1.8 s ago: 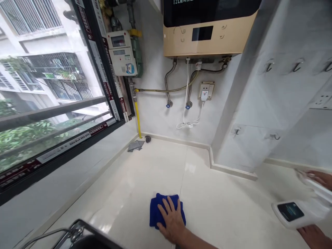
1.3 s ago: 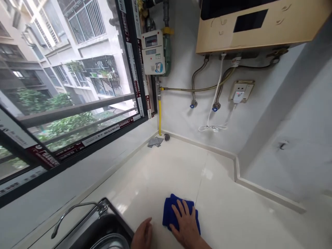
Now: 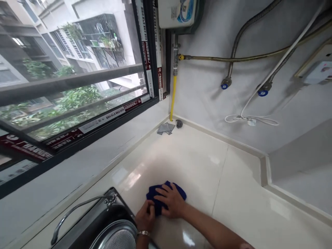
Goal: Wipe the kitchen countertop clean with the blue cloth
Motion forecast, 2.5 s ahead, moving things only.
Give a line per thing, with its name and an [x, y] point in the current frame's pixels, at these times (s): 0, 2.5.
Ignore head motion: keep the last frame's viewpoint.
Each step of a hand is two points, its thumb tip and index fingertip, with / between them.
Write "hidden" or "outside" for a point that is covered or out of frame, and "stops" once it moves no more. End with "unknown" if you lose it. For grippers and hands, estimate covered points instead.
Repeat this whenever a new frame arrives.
blue cloth: [164, 196] [200, 192]
right hand: [162, 210]/[153, 197] [200, 201]/[189, 189]

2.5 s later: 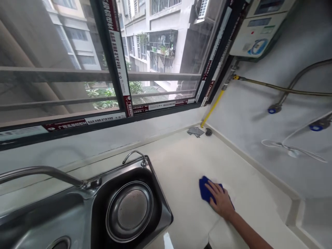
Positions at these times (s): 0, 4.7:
blue cloth: [214, 192] [171, 240]
right hand: [212, 199]/[204, 185] outside/[160, 242]

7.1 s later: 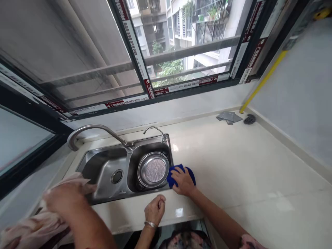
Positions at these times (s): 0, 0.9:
blue cloth: [181, 176] [263, 209]
left hand: [160, 202]/[165, 201] [162, 208]/[165, 201]
right hand: [173, 185]/[170, 178] [255, 208]/[259, 198]

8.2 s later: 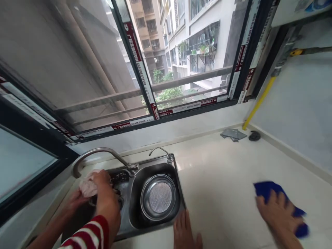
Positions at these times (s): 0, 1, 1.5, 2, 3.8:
blue cloth: [278, 204] outside hidden hidden hidden
left hand: [199, 237]/[187, 212] [186, 223]/[187, 213] [188, 226]/[191, 211] [209, 219]/[216, 212] [206, 184]/[210, 184]
right hand: [261, 195]/[264, 190] outside unknown

